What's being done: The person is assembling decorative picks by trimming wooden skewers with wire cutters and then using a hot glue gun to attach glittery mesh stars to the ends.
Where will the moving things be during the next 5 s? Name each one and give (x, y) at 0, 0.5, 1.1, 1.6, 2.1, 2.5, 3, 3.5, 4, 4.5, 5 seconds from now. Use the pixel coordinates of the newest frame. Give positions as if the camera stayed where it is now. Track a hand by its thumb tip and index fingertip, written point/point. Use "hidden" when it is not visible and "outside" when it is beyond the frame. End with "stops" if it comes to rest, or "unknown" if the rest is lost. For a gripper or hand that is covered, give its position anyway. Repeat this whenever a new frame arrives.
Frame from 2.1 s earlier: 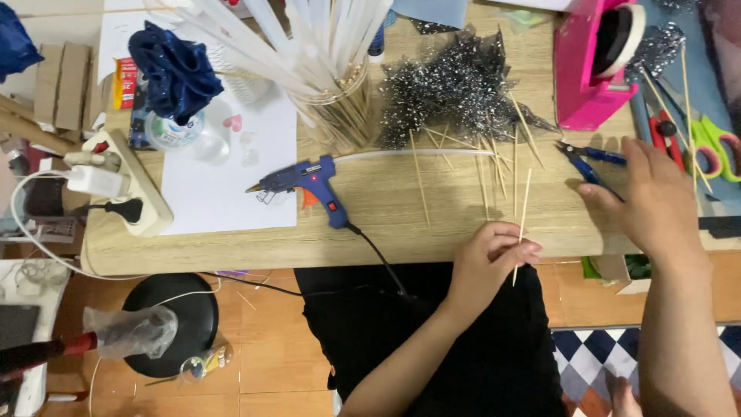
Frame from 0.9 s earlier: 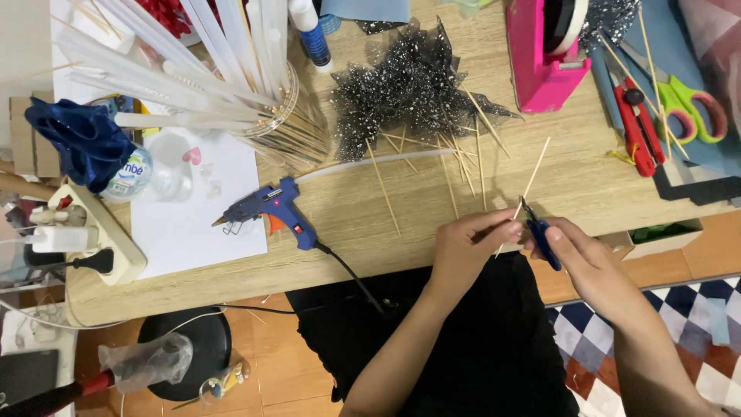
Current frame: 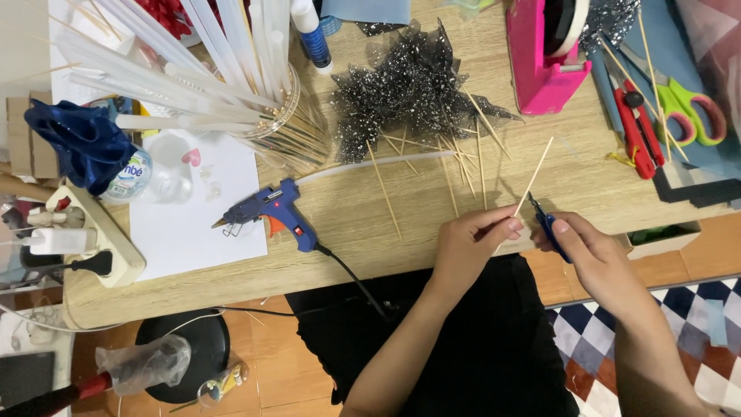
blue-handled wire cutters: (548, 226) (548, 225) (547, 221) (543, 221) (558, 188) (557, 197) (621, 164) (590, 179) (534, 179) (632, 184) (616, 156)
plain wooden skewer: (523, 196) (526, 195) (525, 198) (524, 198) (528, 170) (502, 170) (520, 177) (552, 172) stops
plain wooden skewer: (384, 190) (384, 190) (384, 190) (384, 190) (384, 190) (384, 190) (384, 190) (362, 160) (445, 179) (568, 202) (554, 196)
left hand: (515, 227)/(517, 211) (516, 226)/(518, 210) (518, 228)/(519, 209) (518, 228)/(518, 210) (525, 192)/(523, 178) (506, 181)/(504, 172) (519, 170)/(511, 161) (386, 200)/(368, 166) (447, 210)/(444, 201) (554, 240)/(543, 231) (531, 240)/(531, 227)
right hand: (562, 223)/(540, 226) (559, 220)/(539, 234) (547, 224)/(540, 234) (554, 216)/(539, 242) (550, 180)/(566, 230) (549, 168)/(551, 210) (642, 140)/(588, 164) (595, 177)/(562, 188) (518, 188)/(536, 162) (591, 202)/(603, 175) (576, 173)/(580, 155)

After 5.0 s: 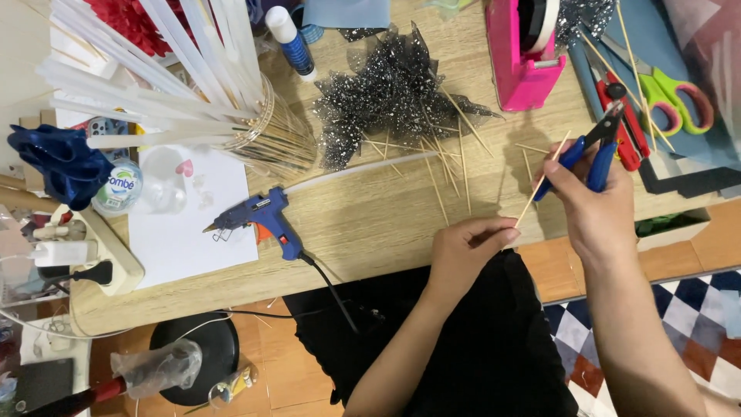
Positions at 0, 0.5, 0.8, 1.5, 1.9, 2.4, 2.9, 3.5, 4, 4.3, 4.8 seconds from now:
blue-handled wire cutters: (591, 148) (544, 216) (542, 207) (537, 205) (534, 202) (528, 178) (512, 167) (574, 116) (580, 107) (578, 123) (578, 123)
plain wooden skewer: (530, 175) (530, 175) (530, 175) (530, 175) (530, 175) (530, 175) (530, 175) (530, 175) (530, 175) (530, 175) (497, 174)
plain wooden skewer: (536, 191) (518, 173) (514, 169) (507, 169) (505, 167) (501, 167) (494, 175) (409, 182) (403, 194) (395, 200) (393, 209)
left hand: (511, 237)/(512, 223) (504, 216)/(502, 201) (503, 215)/(501, 202) (503, 214)/(500, 201) (502, 210)/(499, 198) (498, 197)/(497, 189) (504, 191)/(498, 183) (425, 199)/(417, 183) (423, 215)/(410, 191) (418, 218)/(413, 200) (416, 217)/(409, 206)
right hand: (552, 168)/(556, 149) (549, 196)/(528, 226) (549, 186)/(527, 216) (535, 185)/(524, 221) (530, 186)/(528, 224) (523, 170)/(544, 223) (512, 166)/(533, 205) (557, 125)/(599, 119) (553, 114)/(616, 108) (531, 168)/(553, 151) (516, 170)/(523, 168)

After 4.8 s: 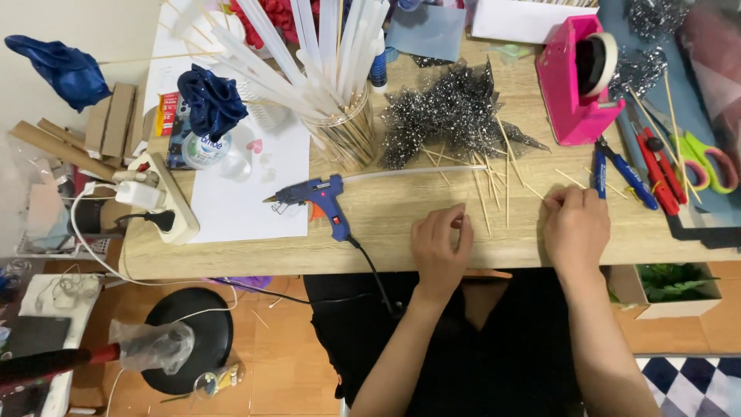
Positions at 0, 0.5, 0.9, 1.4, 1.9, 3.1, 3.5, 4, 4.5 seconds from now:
blue hot glue gun: (321, 196) (321, 196) (321, 196) (321, 196) (321, 196) (402, 213) (301, 213) stops
plain wooden skewer: (541, 197) (548, 193) (532, 197) (543, 206) (519, 216) stops
plain wooden skewer: (452, 204) (450, 207) (449, 213) (447, 217) (311, 300) (247, 249) (177, 292) (255, 258) (251, 281)
skewer with glittery black mesh top: (501, 127) (501, 127) (501, 127) (501, 127) (501, 127) (501, 127) (501, 127) (500, 141) (533, 180)
left hand: (465, 220)/(463, 207) (458, 221)/(447, 202) (457, 223)/(441, 204) (456, 230)/(444, 213) (320, 318)/(312, 303) (255, 271)/(254, 253) (191, 298)/(177, 290) (267, 271)/(254, 259) (265, 293)/(268, 280)
right hand: (553, 201)/(560, 199) (552, 203)/(552, 196) (536, 210)/(533, 202) (536, 213)/(542, 205) (353, 254)/(362, 237) (387, 253)/(381, 227) (287, 234)/(309, 228) (481, 169)/(489, 177) (477, 219)/(483, 228)

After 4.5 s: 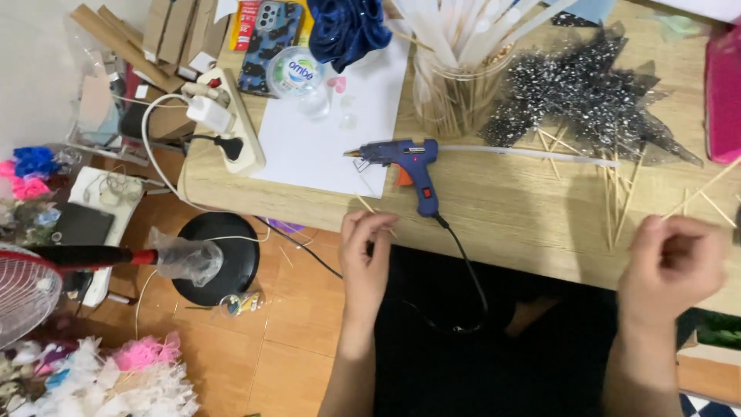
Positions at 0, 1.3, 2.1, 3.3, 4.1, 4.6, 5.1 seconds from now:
blue hot glue gun: (409, 161) (454, 150) (452, 170) (490, 168) (456, 180) (453, 182) (464, 178)
plain wooden skewer: (375, 215) (333, 210) (344, 222) (339, 187) (330, 200) stops
skewer with glittery black mesh top: (712, 182) (311, 132) (328, 198) (333, 194) (318, 205) (314, 208) (311, 210)
left hand: (386, 232)/(395, 219) (346, 215)/(344, 202) (313, 202)/(350, 205) (329, 196)/(345, 207) (316, 204)/(330, 223) stops
right hand: (657, 212)/(667, 224) (465, 203)/(455, 170) (444, 198)/(447, 173) (494, 194)/(480, 183) (466, 205)/(460, 200) (461, 206)/(457, 200) (472, 203)/(471, 196)

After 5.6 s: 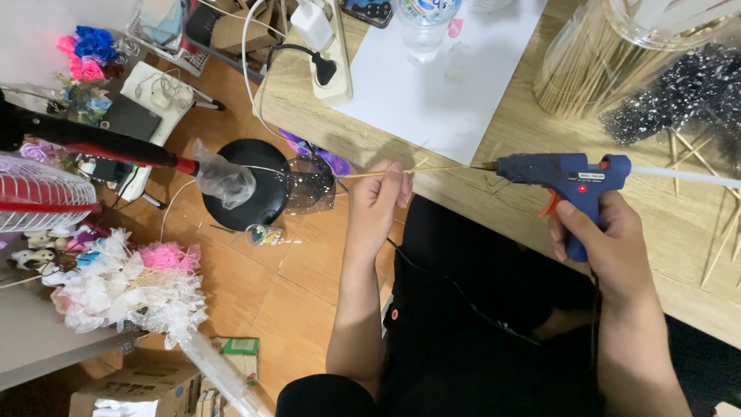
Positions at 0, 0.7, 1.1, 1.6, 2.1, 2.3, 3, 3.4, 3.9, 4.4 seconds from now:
blue hot glue gun: (570, 176) (577, 162) (539, 129) (533, 129) stops
plain wooden skewer: (412, 169) (398, 167) (409, 177) (438, 190) (507, 220) (514, 217) (621, 207) (638, 195) (648, 199) (603, 240)
skewer with glittery black mesh top: (375, 174) (358, 176) (369, 187) (397, 195) (450, 214) (462, 213) (423, 208) (413, 193) (430, 177) (443, 195)
left hand: (397, 170)/(408, 193) (377, 167)/(391, 191) (387, 179)/(401, 203) (419, 192)/(429, 215) (481, 216)/(485, 244) (489, 209)/(495, 245) (452, 205)/(467, 214) (453, 199)/(451, 211) (474, 197)/(444, 167) (490, 215)/(476, 188)
right hand: (565, 207)/(566, 199) (572, 189)/(569, 190) (530, 146)/(549, 186) (539, 155)/(565, 183) (536, 220)/(516, 206) (515, 224)/(513, 211) (649, 213)/(650, 203) (655, 201)/(658, 194) (673, 199)/(666, 196) (598, 244)/(607, 231)

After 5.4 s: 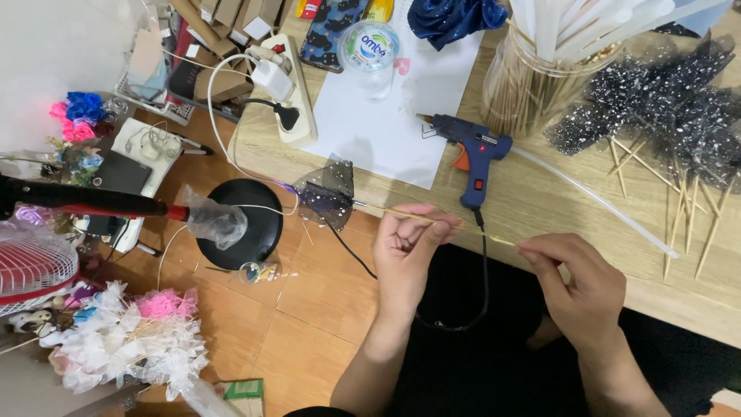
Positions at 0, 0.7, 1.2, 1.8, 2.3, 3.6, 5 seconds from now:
plain wooden skewer: (521, 247) (517, 244) (515, 246) (520, 247) (519, 249) (536, 257) outside
skewer with glittery black mesh top: (397, 212) (396, 214) (399, 214) (398, 214) (399, 217) (412, 215) outside
left hand: (441, 226)/(429, 209) (439, 228)/(427, 216) (438, 228)/(428, 217) (439, 229)/(427, 218) (444, 231)/(431, 221) (456, 234)/(447, 224) outside
right hand: (527, 252)/(527, 243) (526, 252)/(523, 239) (525, 254)/(520, 242) (532, 253)/(528, 242) (526, 254)/(528, 246) (526, 265)/(535, 243) outside

